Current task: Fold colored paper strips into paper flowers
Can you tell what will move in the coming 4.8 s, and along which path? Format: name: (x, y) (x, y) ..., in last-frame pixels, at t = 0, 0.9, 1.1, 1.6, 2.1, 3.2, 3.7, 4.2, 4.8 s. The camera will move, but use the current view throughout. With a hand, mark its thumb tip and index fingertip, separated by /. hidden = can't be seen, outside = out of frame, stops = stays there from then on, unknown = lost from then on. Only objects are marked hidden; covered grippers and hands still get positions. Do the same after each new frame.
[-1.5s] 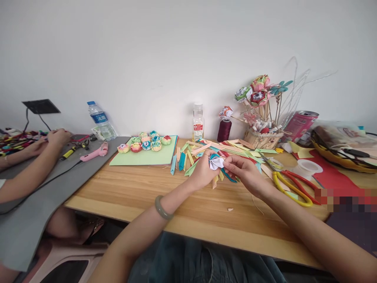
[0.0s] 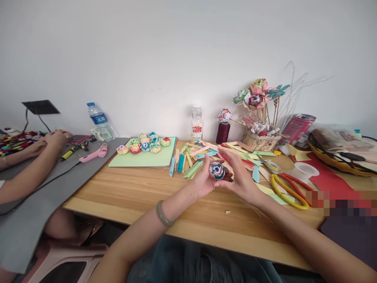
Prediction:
white and blue folded paper flower: (217, 171) (222, 168) (219, 170) (220, 176) (222, 174) (224, 165) (221, 160) stops
left hand: (207, 153)/(224, 162) (207, 156)/(226, 163) (215, 159)/(224, 166) (217, 160)/(229, 171) (216, 159)/(231, 166) (211, 159)/(222, 169) (215, 160)/(219, 155) (211, 156)/(217, 157) (214, 163)/(217, 154)
right hand: (212, 185)/(217, 150) (216, 170)/(214, 166) (213, 177)/(212, 163) (217, 168)/(214, 171) (221, 161)/(217, 168) (226, 172)/(219, 156) (222, 168)/(219, 153) (224, 167)/(220, 154) (228, 162)/(225, 158)

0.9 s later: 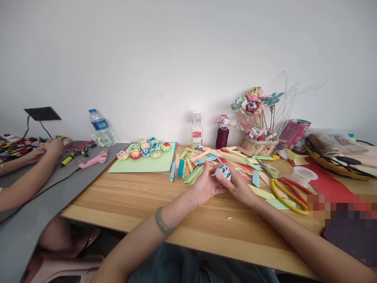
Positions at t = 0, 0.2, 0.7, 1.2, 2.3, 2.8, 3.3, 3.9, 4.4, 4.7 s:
white and blue folded paper flower: (223, 173) (219, 175) (221, 181) (222, 179) (224, 170) (221, 165) (219, 165) (220, 165) (219, 171) (218, 172)
left hand: (208, 161)/(226, 168) (215, 163)/(224, 171) (217, 165)/(229, 176) (216, 164)/(231, 170) (211, 163)/(222, 174) (215, 165)/(219, 160) (211, 161)/(216, 162) (214, 167)/(217, 159) (215, 176)/(220, 165) (218, 168)/(218, 165)
right hand: (216, 175)/(215, 171) (214, 181)/(212, 168) (217, 172)/(215, 176) (221, 166)/(217, 172) (227, 177)/(219, 161) (222, 173)/(219, 157) (224, 172)/(220, 159) (228, 166)/(225, 162) (225, 169)/(222, 169) (225, 171)/(223, 171)

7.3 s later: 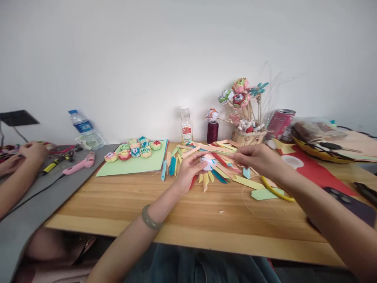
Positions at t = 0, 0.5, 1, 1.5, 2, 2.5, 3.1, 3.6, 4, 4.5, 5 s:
right hand: (229, 154)/(244, 165) (210, 159)/(213, 164) (211, 160)/(211, 165) (209, 162)/(211, 167) (210, 164)/(209, 166) (211, 159)/(209, 164) (208, 159)/(210, 166) (211, 161)/(211, 167) (211, 165)/(212, 168) (211, 164)/(209, 165) (212, 162)/(210, 163)

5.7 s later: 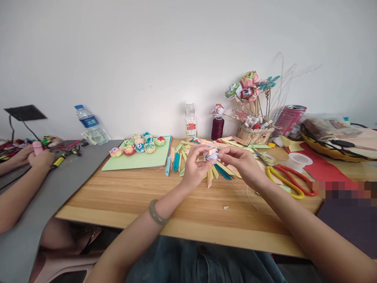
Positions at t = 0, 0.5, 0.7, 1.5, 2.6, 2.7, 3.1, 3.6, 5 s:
white and blue folded paper flower: (211, 155) (209, 154) (209, 154) (210, 153) (210, 168) (209, 166) (208, 161) (215, 165) (211, 155)
left hand: (215, 161)/(211, 151) (213, 160)/(208, 153) (213, 159)/(208, 153) (213, 158)/(209, 151) (208, 154)/(218, 163) (206, 154)/(216, 161) (202, 150)/(211, 154) (207, 153)/(218, 163) (217, 161)/(213, 150)
right hand: (217, 155)/(218, 158) (217, 157)/(213, 160) (215, 156)/(214, 159) (218, 153)/(216, 158) (220, 151)/(218, 154) (218, 154)/(217, 156) (217, 159)/(214, 159) (223, 160)/(218, 160) (219, 156)/(221, 159)

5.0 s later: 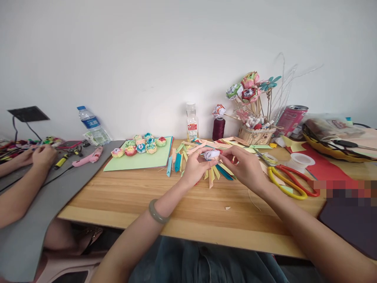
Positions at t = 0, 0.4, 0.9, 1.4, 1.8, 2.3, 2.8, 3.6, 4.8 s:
right hand: (221, 156)/(222, 159) (225, 152)/(222, 156) (220, 159)/(221, 161) (225, 151)/(221, 155) (224, 158)/(221, 159) (219, 160)/(216, 163) (222, 159)/(219, 160) (219, 157)/(218, 159) (221, 160)/(223, 168)

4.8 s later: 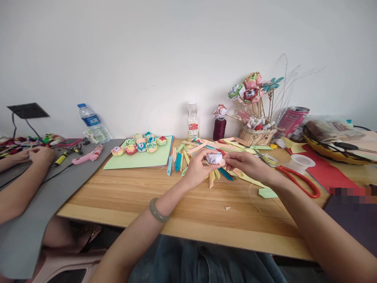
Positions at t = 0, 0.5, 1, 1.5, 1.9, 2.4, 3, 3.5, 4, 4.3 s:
left hand: (221, 166)/(218, 154) (221, 166)/(218, 154) (221, 167)/(219, 155) (223, 168)/(220, 155) (224, 168)/(221, 155) (224, 169)/(220, 155) (225, 172)/(223, 157) (223, 166)/(224, 155) stops
right hand: (223, 160)/(224, 168) (224, 160)/(223, 167) (224, 162)/(224, 168) (221, 164)/(223, 168) (222, 165)/(223, 168) (223, 167)/(221, 167) (221, 168)/(225, 170) stops

